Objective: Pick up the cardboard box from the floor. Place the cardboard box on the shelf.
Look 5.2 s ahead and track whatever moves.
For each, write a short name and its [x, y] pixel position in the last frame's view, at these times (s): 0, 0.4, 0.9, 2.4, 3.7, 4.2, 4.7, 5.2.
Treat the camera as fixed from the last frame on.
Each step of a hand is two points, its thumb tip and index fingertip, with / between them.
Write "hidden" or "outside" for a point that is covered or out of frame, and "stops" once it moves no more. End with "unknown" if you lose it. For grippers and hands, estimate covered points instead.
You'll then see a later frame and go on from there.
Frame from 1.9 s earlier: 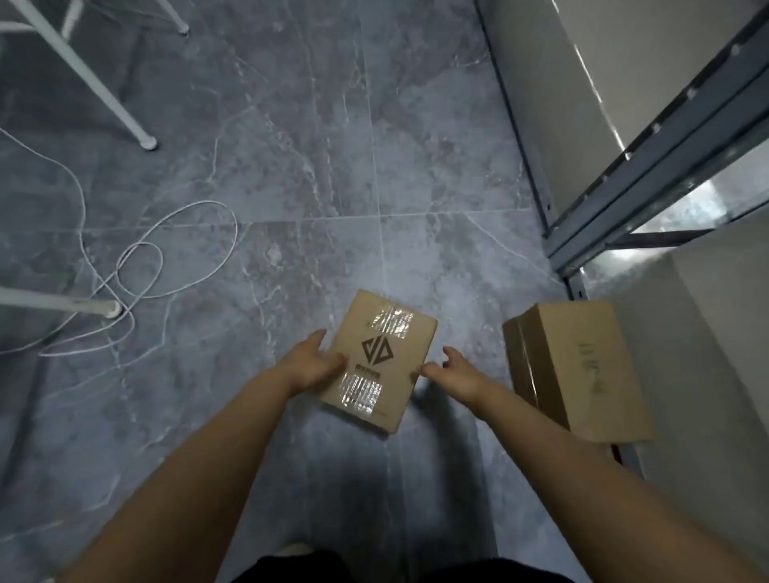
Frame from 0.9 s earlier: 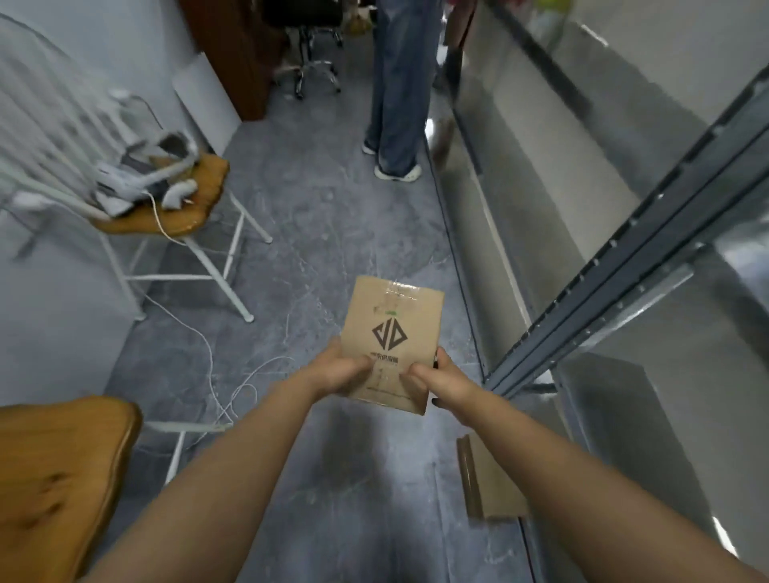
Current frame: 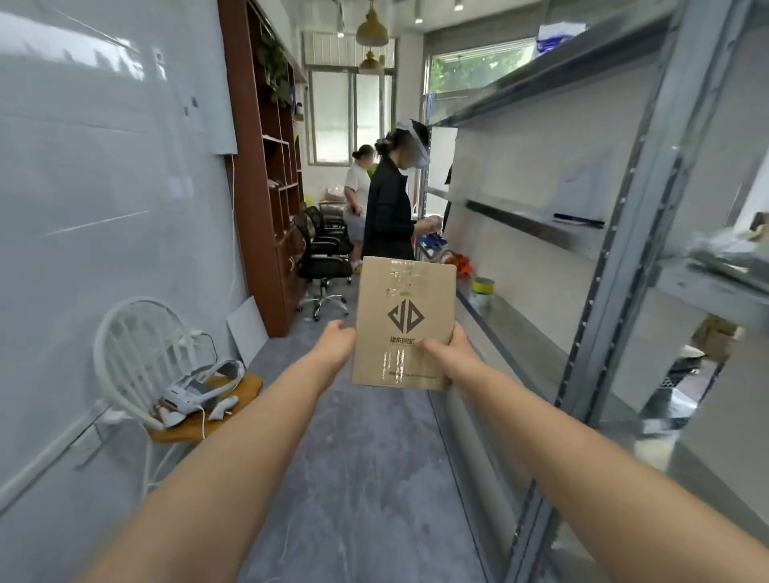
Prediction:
cardboard box with black logo and 7786 label: [405, 322] [422, 278] [420, 257] [454, 269] outside hidden hidden hidden
left hand: [358, 328]/[348, 320] [384, 258]/[372, 293] [377, 257]/[397, 266] [396, 245]/[436, 253] outside unknown
right hand: [416, 343]/[437, 320] [429, 298]/[446, 289] [453, 251]/[454, 251] [503, 270]/[488, 267] outside unknown

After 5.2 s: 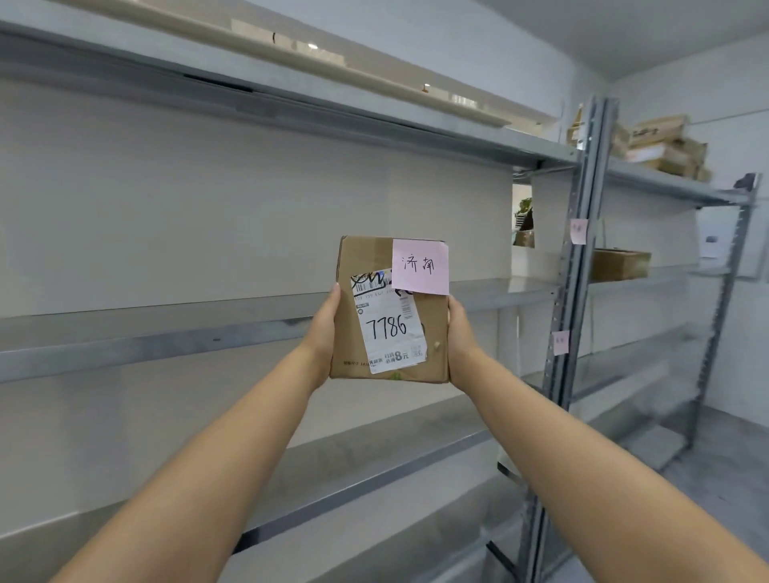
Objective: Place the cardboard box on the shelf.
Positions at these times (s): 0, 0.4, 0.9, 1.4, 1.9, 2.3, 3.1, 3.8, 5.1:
cardboard box with black logo and 7786 label: [390, 309] [469, 313] [553, 324] [621, 312] [618, 295] [591, 267] [559, 251] [544, 242] [534, 268]
left hand: [339, 287]/[378, 301] [419, 287]/[457, 304] [499, 298]/[538, 314] [574, 289]/[612, 304] [592, 276]/[599, 287] [568, 251]/[576, 258] [552, 238]/[535, 247] [539, 236]/[508, 244] [515, 253]/[522, 259]
right hand: [437, 294]/[403, 305] [523, 307]/[486, 317] [615, 325]/[569, 330] [681, 308]/[641, 316] [658, 293]/[627, 299] [623, 266]/[597, 273] [580, 242]/[556, 250] [549, 258]/[545, 259] [546, 253]/[539, 263]

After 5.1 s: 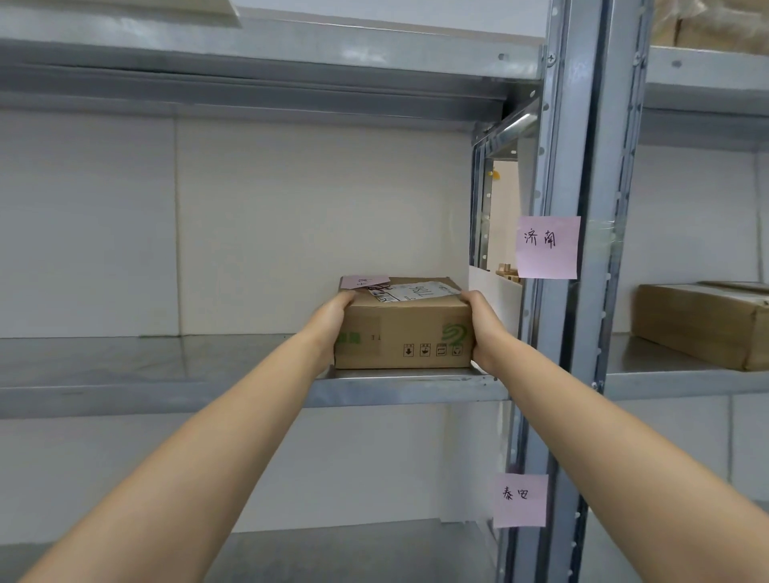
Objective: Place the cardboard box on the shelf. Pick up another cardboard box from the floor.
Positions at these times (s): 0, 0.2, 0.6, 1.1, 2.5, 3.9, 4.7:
left hand: [359, 292]/[372, 305] [358, 292]/[373, 304] [362, 292]/[369, 306] [346, 266]/[324, 273] outside unknown
right hand: [458, 293]/[444, 312] [452, 292]/[444, 313] [447, 291]/[444, 312] [428, 266]/[454, 251] outside unknown

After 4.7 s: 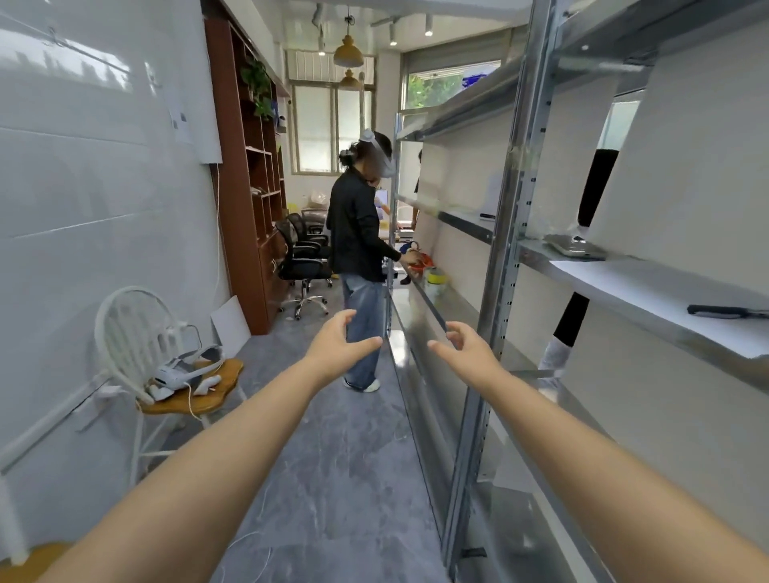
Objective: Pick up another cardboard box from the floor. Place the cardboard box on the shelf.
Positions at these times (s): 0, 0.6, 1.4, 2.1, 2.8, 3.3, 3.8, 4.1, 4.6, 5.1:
taped cardboard box with barcode label and pink note: outside outside outside outside outside [392, 506] [380, 346] [370, 291] [368, 277] [377, 265]
left hand: [381, 335]/[356, 306] [400, 334]/[379, 319] [390, 478]/[375, 464] outside outside [399, 501]/[372, 505] [374, 326]/[357, 343] [364, 280]/[343, 285] [368, 273]/[338, 269] [346, 256]/[363, 259]
right hand: [429, 336]/[446, 319] [429, 337]/[442, 327] [413, 473]/[427, 465] outside outside [400, 524]/[410, 509] [382, 375]/[394, 352] [380, 311]/[383, 290] [375, 293]/[370, 269] [416, 271]/[395, 281]

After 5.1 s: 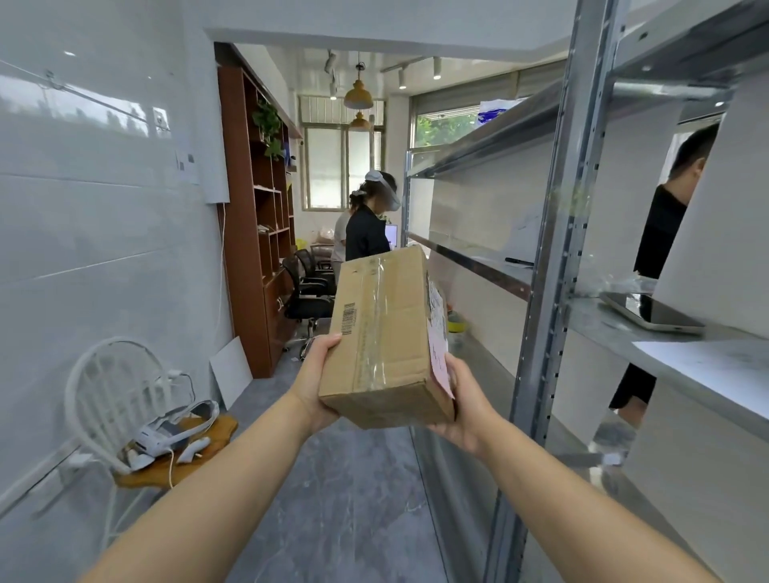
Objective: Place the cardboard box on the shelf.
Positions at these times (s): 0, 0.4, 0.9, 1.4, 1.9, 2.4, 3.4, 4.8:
taped cardboard box with barcode label and pink note: [387, 339] [398, 331] [425, 341] [500, 362] [651, 424] hidden hidden hidden
left hand: [344, 336]/[368, 340] [349, 343]/[346, 318] [386, 337]/[410, 342] [457, 352]/[482, 365] [573, 397]/[608, 434] unknown
right hand: [440, 355]/[411, 365] [444, 353]/[426, 353] [478, 355]/[454, 357] [556, 368]/[523, 375] [765, 463]/[685, 437] unknown

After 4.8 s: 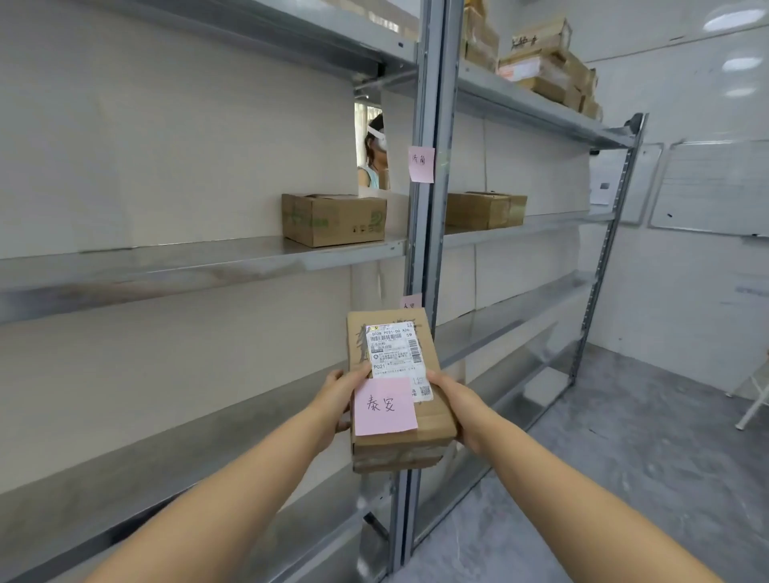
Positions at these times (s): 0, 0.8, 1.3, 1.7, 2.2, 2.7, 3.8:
taped cardboard box with barcode label and pink note: [398, 388] [367, 336] [347, 342] [334, 333] [337, 343] [338, 353] [349, 361]
left hand: [376, 361]/[362, 374] [342, 315]/[351, 336] [341, 320]/[331, 349] [330, 324]/[307, 357] [340, 337]/[303, 355] [323, 353]/[276, 375] [320, 354]/[316, 364]
right hand: [425, 372]/[416, 385] [384, 318]/[378, 331] [374, 315]/[370, 327] [367, 316]/[355, 339] [361, 328]/[354, 347] [368, 338]/[367, 349] [381, 345]/[372, 361]

